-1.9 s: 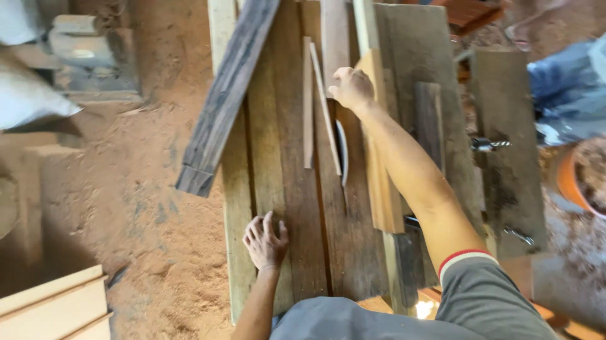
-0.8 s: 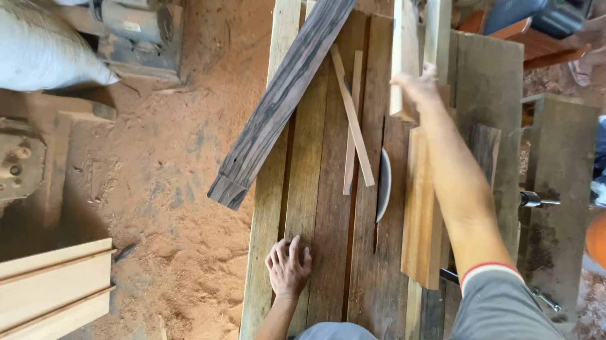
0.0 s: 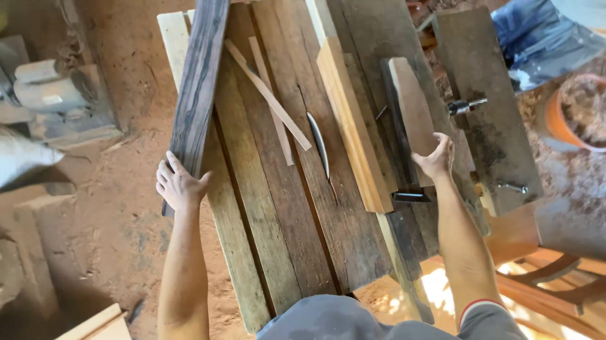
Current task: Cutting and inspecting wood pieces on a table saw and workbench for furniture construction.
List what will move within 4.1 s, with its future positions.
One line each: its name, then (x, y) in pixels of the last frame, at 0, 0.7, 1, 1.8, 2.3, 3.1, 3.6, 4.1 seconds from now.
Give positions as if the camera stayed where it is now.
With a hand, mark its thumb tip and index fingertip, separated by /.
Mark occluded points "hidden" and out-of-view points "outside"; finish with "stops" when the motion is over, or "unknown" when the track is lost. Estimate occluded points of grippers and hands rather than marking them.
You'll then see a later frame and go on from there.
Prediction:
short brown wood block: (414, 118) (393, 107) stops
long dark striped plank: (200, 85) (240, 135) (269, 203) (362, 318) outside (384, 330) outside outside
left hand: (209, 172)/(163, 152) (273, 235)/(237, 219) (306, 283)/(282, 259) outside outside outside outside outside
right hand: (415, 152)/(436, 131) (355, 250)/(353, 240) (351, 301)/(351, 282) outside outside outside outside outside

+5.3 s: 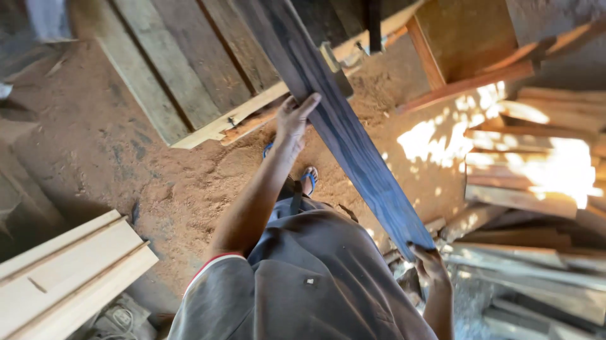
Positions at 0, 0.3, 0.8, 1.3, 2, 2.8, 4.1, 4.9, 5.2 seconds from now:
long dark striped plank: (331, 118) (324, 119) (306, 145) (308, 141) (306, 119) (298, 110) (293, 97) (291, 92) (288, 90)
left hand: (316, 99)/(313, 94) (297, 99)/(314, 106) (284, 114)/(305, 125) (274, 115)/(293, 122) (282, 73)/(245, 57) (277, 62)/(241, 49) (271, 53)/(236, 39) (267, 44)/(232, 32) (264, 41)/(229, 28)
right hand: (413, 247)/(411, 244) (411, 247)/(416, 238) (409, 258)/(417, 245) (399, 253)/(405, 247) (382, 231)/(380, 236) (378, 222)/(374, 227) (375, 216)/(372, 225) (371, 210)/(369, 220) (369, 207)/(371, 217)

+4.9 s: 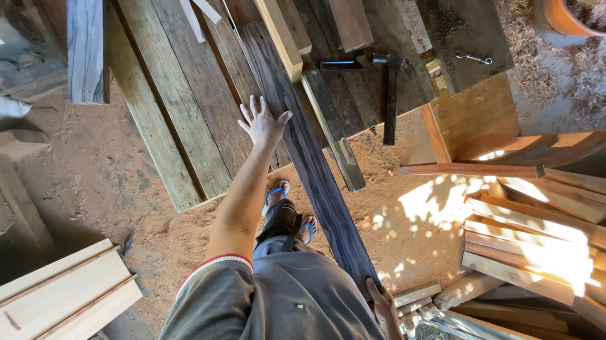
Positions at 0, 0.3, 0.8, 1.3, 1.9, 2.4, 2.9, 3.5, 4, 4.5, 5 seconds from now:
long dark striped plank: (307, 156) (305, 152) (301, 148) (299, 141) (299, 137) (301, 137) (297, 133) (293, 122) (290, 111) (287, 107) (289, 104)
left hand: (291, 113)/(259, 96) (289, 109)/(257, 93) (286, 104)/(254, 88) (283, 97)/(251, 81) (296, 134)/(272, 120) (296, 129)/(273, 115) (293, 123)/(270, 112) (288, 114)/(265, 102) (286, 106)/(263, 95) (284, 103)/(261, 94) (294, 123)/(270, 111)
right hand: (371, 280)/(367, 286) (368, 275)/(369, 282) (367, 270)/(364, 279) (361, 264)/(360, 272) (359, 254)/(355, 262) (358, 249)/(354, 254) (355, 245)/(350, 248) (345, 242)/(345, 239) (343, 235)/(342, 231) (341, 230)/(340, 227) (338, 224)/(337, 221)

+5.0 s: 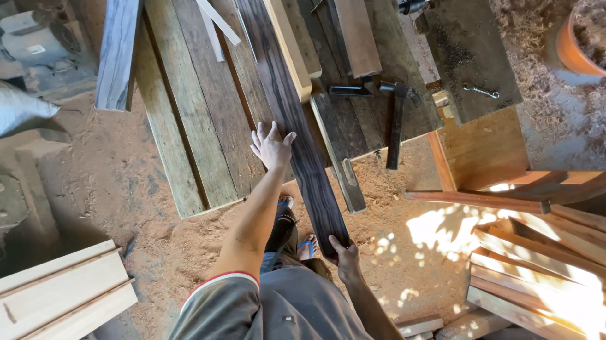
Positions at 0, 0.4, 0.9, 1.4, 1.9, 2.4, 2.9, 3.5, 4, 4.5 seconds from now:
long dark striped plank: (292, 115) (289, 104) (287, 95) (282, 88) (278, 80) (279, 74) (280, 74) (279, 73) (277, 65) (273, 62)
left hand: (295, 134)/(273, 121) (292, 129)/(271, 116) (288, 117)/(267, 104) (283, 107)/(262, 95) (281, 100)/(260, 88) (282, 98)/(262, 87) (293, 133)/(274, 122) (290, 127)/(272, 117) (286, 116)/(267, 105) (284, 107)/(265, 97)
right hand: (331, 238)/(331, 235) (328, 231)/(327, 229) (323, 219)/(322, 218) (319, 209)/(319, 209) (316, 202)/(316, 202) (321, 210)/(314, 223) (320, 206)/(313, 218) (317, 200)/(310, 213) (313, 189)/(306, 201) (310, 179)/(303, 192)

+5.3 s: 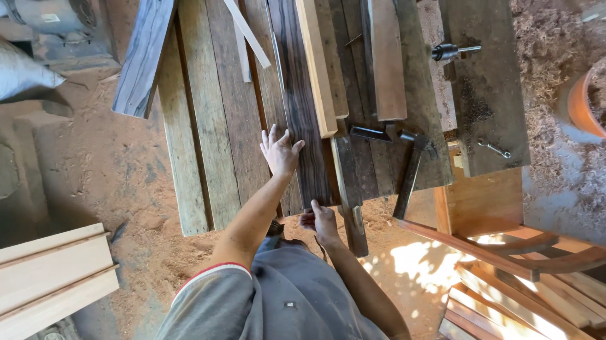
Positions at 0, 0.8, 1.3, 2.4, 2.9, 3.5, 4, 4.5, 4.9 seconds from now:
long dark striped plank: (297, 80) (298, 77) (298, 76) (298, 73) (297, 70) (297, 64) (295, 61) (297, 52) (299, 50)
left hand: (303, 143)/(287, 131) (302, 134)/(286, 122) (302, 132)/(287, 123) (303, 135)/(290, 127) (304, 145)/(293, 137) (304, 136)/(291, 129) (302, 130)/(290, 124) (306, 126)/(296, 120) (312, 147)/(308, 124)
right hand: (315, 200)/(307, 211) (314, 191)/(305, 202) (314, 185)/(306, 196) (313, 173)/(304, 184) (311, 166)/(302, 176) (310, 157)/(301, 167) (309, 150)/(300, 160) (308, 136)/(310, 129) (326, 136)/(323, 124)

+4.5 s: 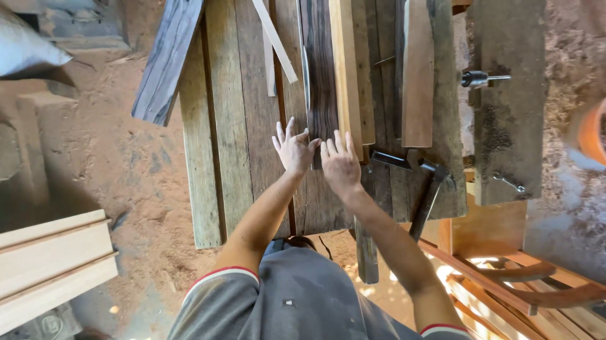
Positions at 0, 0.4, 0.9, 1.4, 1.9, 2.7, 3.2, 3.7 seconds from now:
long dark striped plank: (320, 64) (322, 60) (323, 56) (325, 58) (325, 57) (323, 57) (323, 46) (325, 36)
left hand: (320, 142)/(310, 133) (325, 166)/(323, 141) (329, 171)/(333, 148) (330, 167)/(335, 144) (329, 158)/(336, 138) (323, 151)/(333, 134) (277, 28)/(280, 20) (320, 15)/(317, 14)
right hand: (323, 156)/(325, 148) (339, 153)/(337, 139) (336, 155)/(339, 140) (337, 153)/(338, 135) (338, 143)/(338, 128) (339, 139)/(336, 122) (340, 136)/(339, 120) (339, 144)/(339, 127)

